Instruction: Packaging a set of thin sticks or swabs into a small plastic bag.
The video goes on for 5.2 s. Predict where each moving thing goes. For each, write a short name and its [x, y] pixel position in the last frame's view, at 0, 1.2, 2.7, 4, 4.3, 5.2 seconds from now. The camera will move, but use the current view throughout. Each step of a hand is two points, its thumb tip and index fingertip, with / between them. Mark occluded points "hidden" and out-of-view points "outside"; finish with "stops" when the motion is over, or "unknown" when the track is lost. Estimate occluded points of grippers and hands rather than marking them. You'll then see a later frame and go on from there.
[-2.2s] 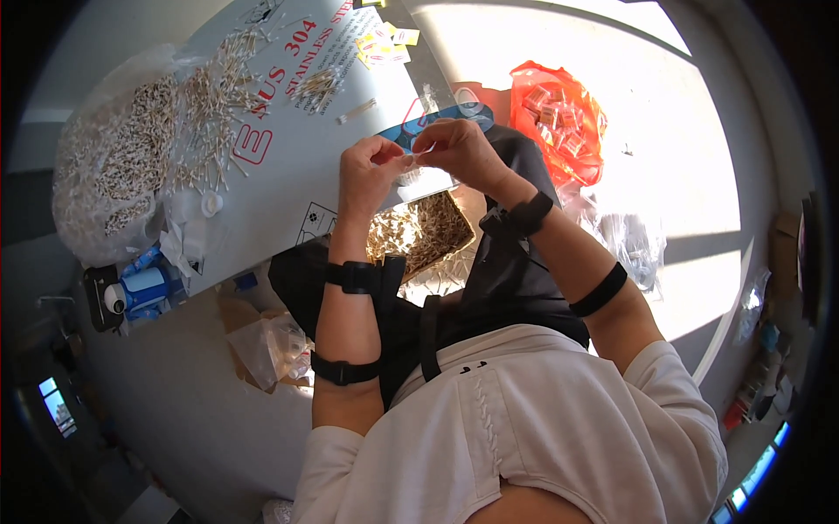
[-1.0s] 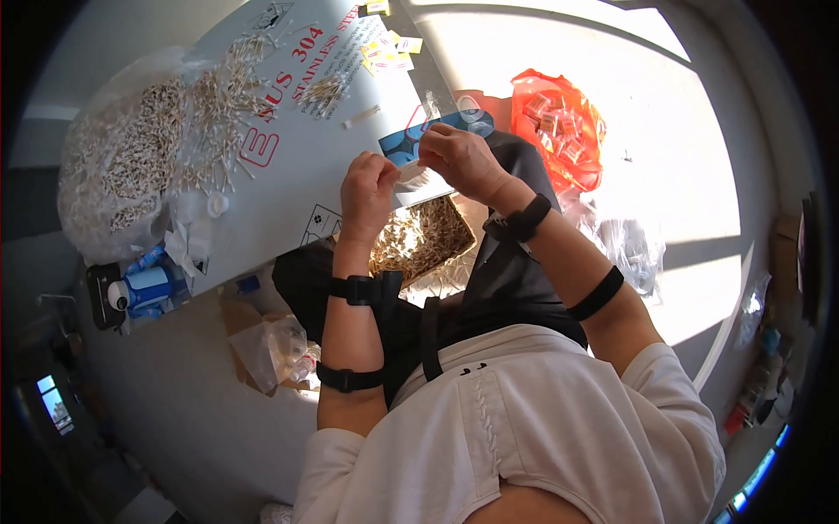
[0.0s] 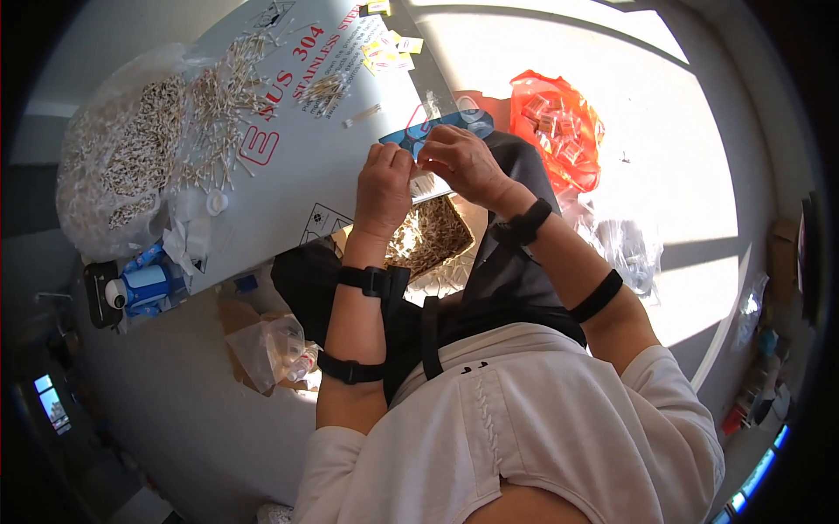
left hand: [409, 166]/[409, 165] [397, 175]/[395, 175] [411, 181]/[402, 183] [412, 189]/[408, 181] [406, 187]/[401, 185] [415, 183]/[406, 183]
right hand: [425, 166]/[430, 160] [424, 172]/[429, 165] [429, 176]/[431, 172] [444, 180]/[448, 172] [456, 168]/[450, 159] [438, 177]/[446, 173]

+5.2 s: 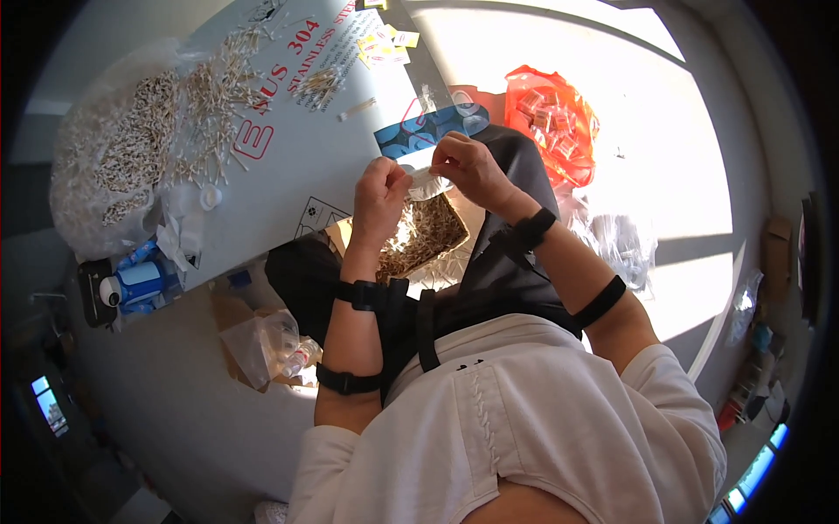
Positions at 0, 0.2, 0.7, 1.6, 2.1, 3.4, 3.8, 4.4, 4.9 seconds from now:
small clear zip bag of cotton swabs: [423, 183] [427, 188] [423, 189] [416, 212] [416, 230] [410, 231] [410, 228] [413, 220] [410, 218]
left hand: [410, 176]/[401, 176] [422, 182]/[414, 177] [404, 187]/[395, 187] [450, 227]/[426, 188] [454, 239]/[432, 215] [442, 241]/[421, 216] [437, 241]/[417, 217] [416, 248]/[401, 208] [383, 220]/[400, 203]
right hand: [434, 170]/[442, 166] [431, 175]/[437, 170] [433, 177]/[438, 171] [421, 229]/[415, 193] [421, 243]/[411, 211] [418, 240]/[407, 211] [417, 239]/[408, 213] [423, 233]/[409, 204] [426, 229]/[411, 201]

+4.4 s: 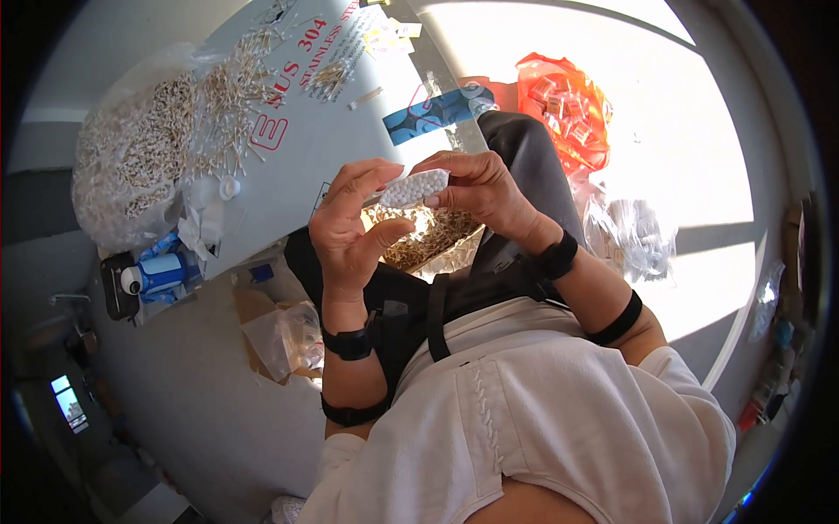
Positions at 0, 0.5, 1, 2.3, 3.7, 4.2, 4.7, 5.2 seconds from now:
small clear zip bag of cotton swabs: [414, 190] [413, 190] [412, 175] [417, 177] [407, 142] [409, 142] [414, 138] [408, 144]
left hand: [415, 212]/[400, 177] [384, 190]/[402, 174] [400, 181]/[386, 168] [428, 185]/[411, 170] [413, 142]/[409, 133] [406, 138]/[405, 131] [411, 144]/[408, 135] [388, 153]/[388, 147]
right hand: [427, 206]/[413, 178] [431, 202]/[416, 176] [426, 198]/[420, 172] [430, 186]/[429, 163] [424, 135]/[423, 133] [423, 136]/[420, 132] [423, 135]/[427, 130] [426, 137]/[429, 130]

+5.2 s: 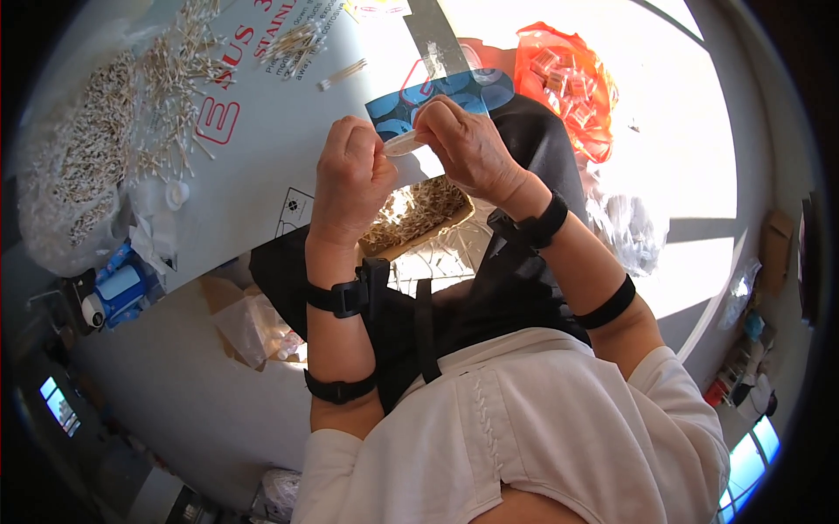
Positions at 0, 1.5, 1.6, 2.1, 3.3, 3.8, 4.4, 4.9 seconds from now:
small clear zip bag of cotton swabs: [401, 144] [440, 190] [440, 189] [443, 191] [438, 188] [442, 188] [449, 179] [445, 185]
left hand: [374, 154]/[375, 148] [432, 193]/[428, 168] [447, 198]/[444, 171] [467, 201]/[457, 184] [460, 204]/[454, 175] [464, 198]/[454, 181] [459, 197]/[439, 171] [445, 183]/[429, 169]
right hand: [425, 135]/[430, 127] [454, 207]/[453, 159] [443, 205]/[442, 168] [436, 207]/[441, 174] [441, 202]/[451, 177] [447, 201]/[452, 174] [466, 190]/[462, 163] [460, 179]/[460, 170]

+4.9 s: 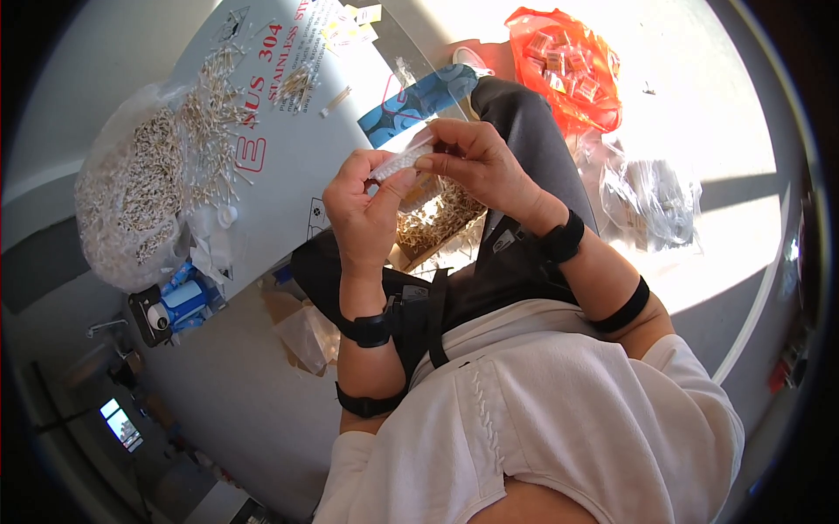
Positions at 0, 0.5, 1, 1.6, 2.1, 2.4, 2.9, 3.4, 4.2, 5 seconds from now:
small clear zip bag of cotton swabs: [409, 170] [420, 156] [422, 151] [479, 109] hidden hidden hidden hidden hidden hidden
empty small clear zip bag: hidden hidden hidden hidden hidden hidden hidden [247, 240] [241, 247] [378, 228]
left hand: [409, 169]/[395, 161] [412, 167]/[410, 167] [415, 174]/[404, 160] [420, 185]/[412, 166] [390, 182]/[384, 177] [286, 224]/[287, 228] [237, 207]/[236, 207] [228, 231]/[227, 234] [239, 249]/[240, 254] [356, 227]/[361, 233]
right hand: [417, 162]/[421, 156] [433, 132]/[429, 137] [438, 145]/[427, 122] [500, 93]/[509, 95] [573, 60]/[572, 56] [457, 104]/[452, 102] [400, 175]/[400, 175] [376, 182]/[376, 184] [358, 201]/[357, 200] [378, 206]/[384, 208]

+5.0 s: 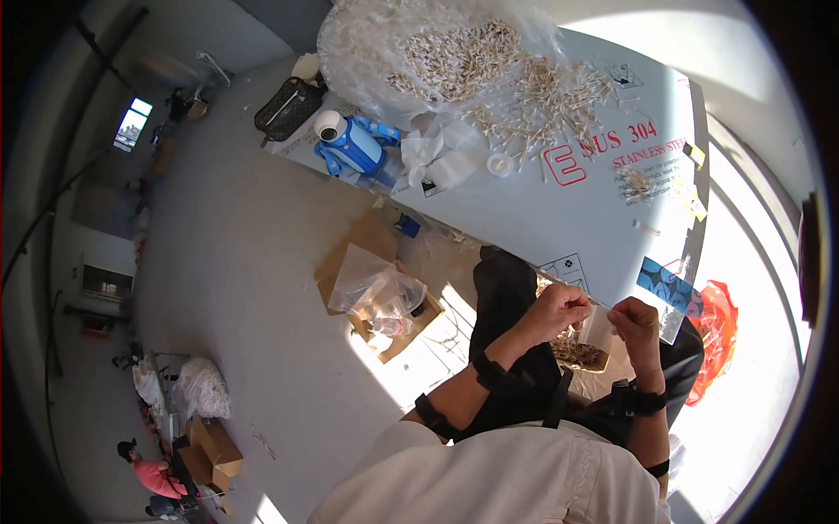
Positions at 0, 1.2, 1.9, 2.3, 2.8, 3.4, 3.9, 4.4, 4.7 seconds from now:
empty small clear zip bag: [596, 325] [627, 339] [621, 345] [623, 344] [636, 337] [705, 312] [689, 304] stops
left hand: [592, 310]/[585, 315] [629, 329]/[618, 329] [637, 322]/[628, 331] [638, 325]/[630, 331] [639, 315]/[644, 315] [704, 301]/[705, 297] [692, 295]/[697, 290] [688, 289]/[692, 287] [678, 280]/[677, 277]
right hand: [609, 315]/[611, 320] [630, 329]/[626, 335] [629, 333]/[624, 341] [635, 332]/[632, 343] [647, 334]/[647, 346] [697, 321]/[695, 318] [684, 313]/[684, 313] [678, 311]/[674, 314] [660, 305]/[659, 308]

